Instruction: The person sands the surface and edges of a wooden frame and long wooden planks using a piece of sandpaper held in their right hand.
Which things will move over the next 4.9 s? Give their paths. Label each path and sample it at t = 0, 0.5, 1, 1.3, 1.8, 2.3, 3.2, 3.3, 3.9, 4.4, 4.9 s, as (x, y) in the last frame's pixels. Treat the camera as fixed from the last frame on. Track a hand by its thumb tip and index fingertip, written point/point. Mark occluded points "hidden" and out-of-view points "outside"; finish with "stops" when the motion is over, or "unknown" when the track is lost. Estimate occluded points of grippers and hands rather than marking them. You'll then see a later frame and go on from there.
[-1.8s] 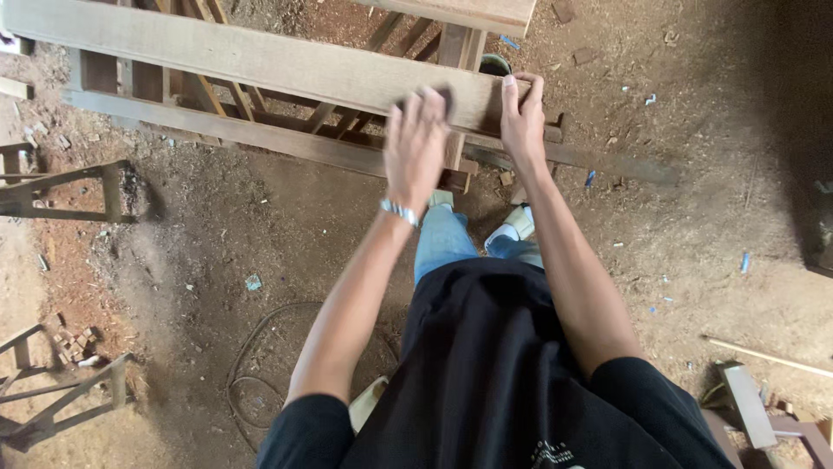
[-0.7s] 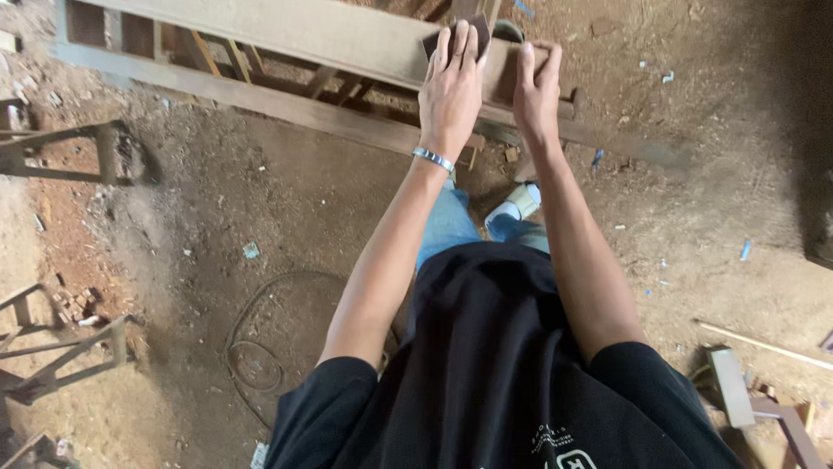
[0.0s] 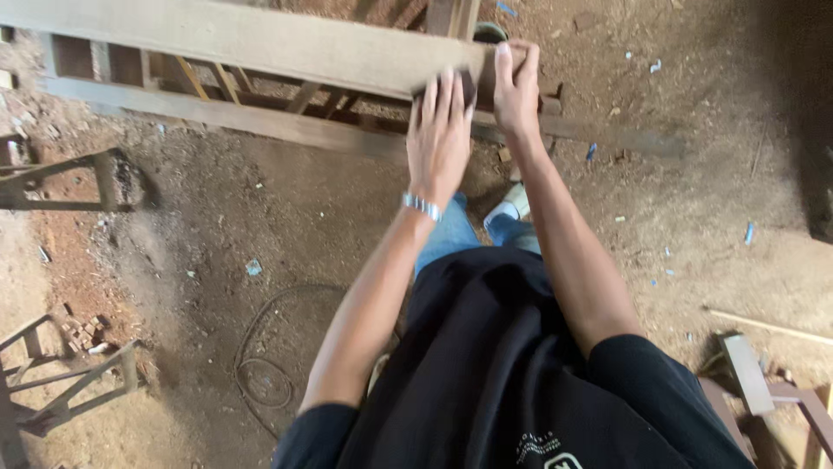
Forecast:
dark sandpaper piece: (446, 90) (441, 79) (439, 74) (445, 108) (451, 107) (439, 92) (403, 84) (395, 54) (449, 79) (442, 86) (330, 56)
left hand: (472, 113)/(457, 81) (463, 97)/(447, 64) (457, 94)/(442, 62) (467, 140)/(454, 100) (465, 131)/(465, 97) (454, 113)/(454, 78) (420, 106)/(405, 80) (422, 54)/(407, 24) (461, 102)/(459, 71) (451, 106)/(451, 65) (356, 81)/(340, 36)
right hand: (506, 53)/(510, 49) (504, 53)/(507, 51) (506, 61)/(511, 60) (510, 58)/(514, 57) (514, 58)/(518, 56) (514, 56)/(517, 55) (512, 54)/(515, 55) (510, 57)/(513, 56) (510, 59)/(513, 56) (506, 52)/(506, 52) (530, 63)/(531, 61)

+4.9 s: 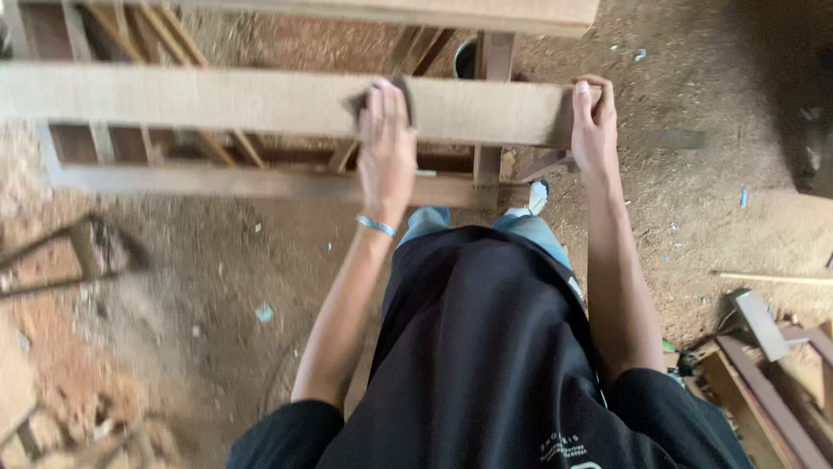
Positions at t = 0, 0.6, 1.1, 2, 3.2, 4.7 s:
dark sandpaper piece: (381, 104) (451, 150) (468, 150) (465, 154) (619, 179) (517, 124)
left hand: (407, 124)/(394, 84) (446, 146)/(446, 166) (457, 132)/(466, 127) (456, 143)/(464, 111) (428, 148)/(438, 88) (450, 143)/(432, 57)
right hand: (581, 85)/(575, 83) (544, 162)/(543, 147) (485, 167)/(496, 149) (478, 180)/(491, 141) (637, 182)/(636, 183) (479, 138)/(505, 103)

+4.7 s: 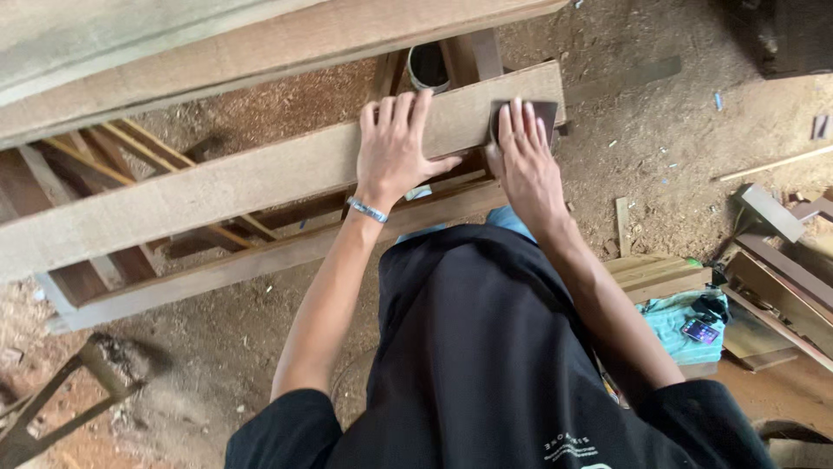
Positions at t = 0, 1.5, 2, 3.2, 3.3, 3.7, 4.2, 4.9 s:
dark sandpaper piece: (523, 122) (528, 73) (523, 77) (515, 113) (514, 106) (507, 102) (509, 111) (504, 98)
left hand: (460, 159)/(424, 82) (457, 156)/(422, 83) (458, 174)/(420, 95) (426, 176)/(406, 97) (426, 175)/(404, 93) (429, 167)/(404, 88) (431, 167)/(408, 87) (432, 158)/(406, 80)
right hand: (488, 146)/(506, 105) (476, 108)/(504, 47) (476, 94)/(504, 60) (492, 122)/(540, 101) (483, 118)/(535, 95) (487, 116)/(520, 101) (491, 146)/(514, 124) (505, 121)/(497, 89)

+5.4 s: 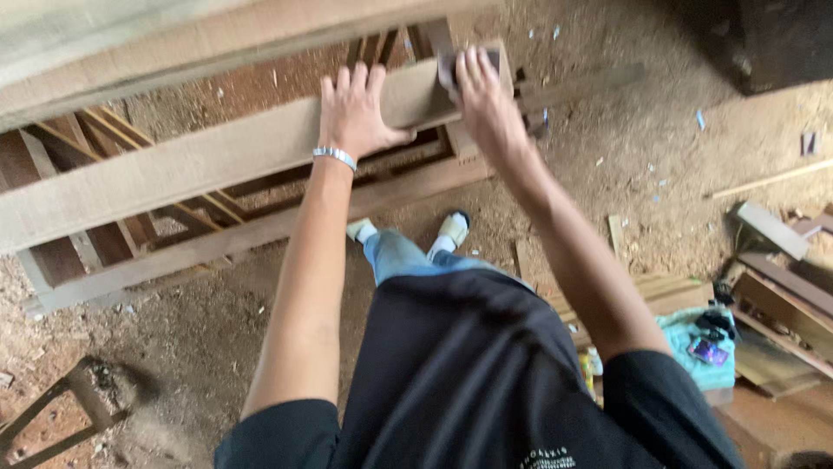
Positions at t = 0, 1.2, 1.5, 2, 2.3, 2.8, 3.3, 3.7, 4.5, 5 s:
dark sandpaper piece: (469, 69) (473, 64) (460, 92) (470, 83) (493, 92) (500, 82) (493, 64) (493, 72) (497, 87) (496, 76)
right hand: (463, 103)/(451, 65) (458, 81)/(467, 54) (450, 114)/(457, 82) (478, 98)/(470, 68) (491, 107)/(491, 75) (491, 103)/(498, 72) (480, 81)/(497, 50) (481, 89)/(495, 60) (486, 106)/(494, 78) (489, 97)/(497, 70)

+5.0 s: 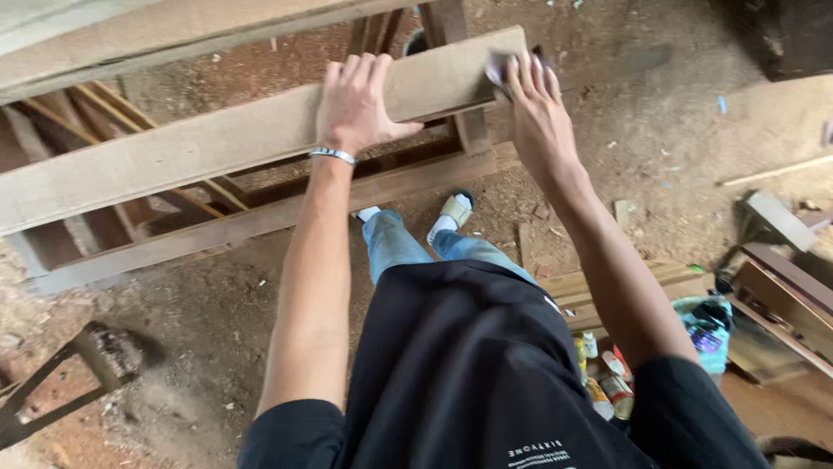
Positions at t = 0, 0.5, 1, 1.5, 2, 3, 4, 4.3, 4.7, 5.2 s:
dark sandpaper piece: (518, 70) (512, 56) (519, 29) (511, 42) (519, 72) (531, 76) (520, 48) (509, 86) (506, 87) (522, 82)
right hand: (509, 93)/(519, 63) (496, 79)/(506, 46) (504, 56)/(517, 21) (501, 61)/(509, 27) (507, 87)/(512, 61) (523, 94)/(532, 65) (528, 65)/(532, 33) (527, 98)/(520, 64) (495, 108)/(507, 74) (511, 97)/(517, 67)

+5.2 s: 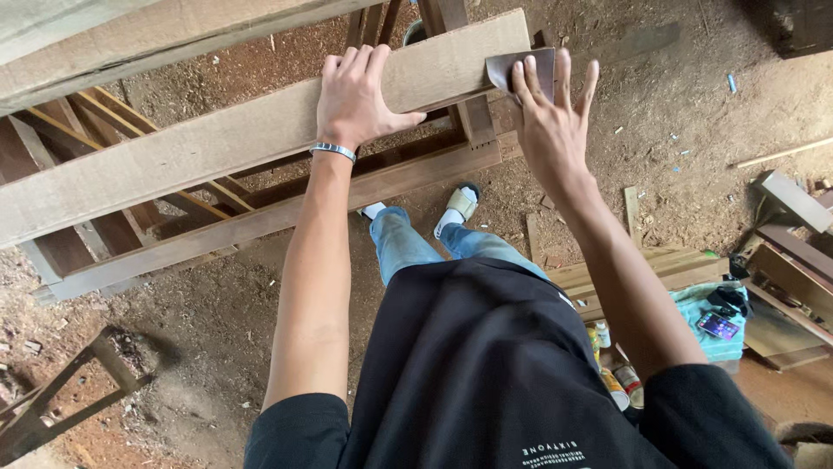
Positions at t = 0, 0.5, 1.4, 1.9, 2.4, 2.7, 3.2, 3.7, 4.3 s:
dark sandpaper piece: (522, 74) (520, 63) (520, 62) (493, 41) (474, 48) (450, 99) (428, 102) (476, 66) (512, 70)
left hand: (418, 118)/(378, 50) (418, 122)/(379, 55) (418, 121)/(380, 54) (419, 119)/(381, 46) (411, 135)/(374, 66) (409, 128)/(371, 63) (400, 129)/(373, 57) (405, 134)/(379, 61) (407, 141)/(380, 66)
right hand: (511, 90)/(517, 59) (509, 77)/(520, 46) (509, 80)/(509, 44) (485, 59)/(496, 20) (460, 81)/(473, 49) (451, 145)/(431, 102) (409, 109)/(417, 73) (452, 89)/(462, 52) (491, 91)/(506, 55)

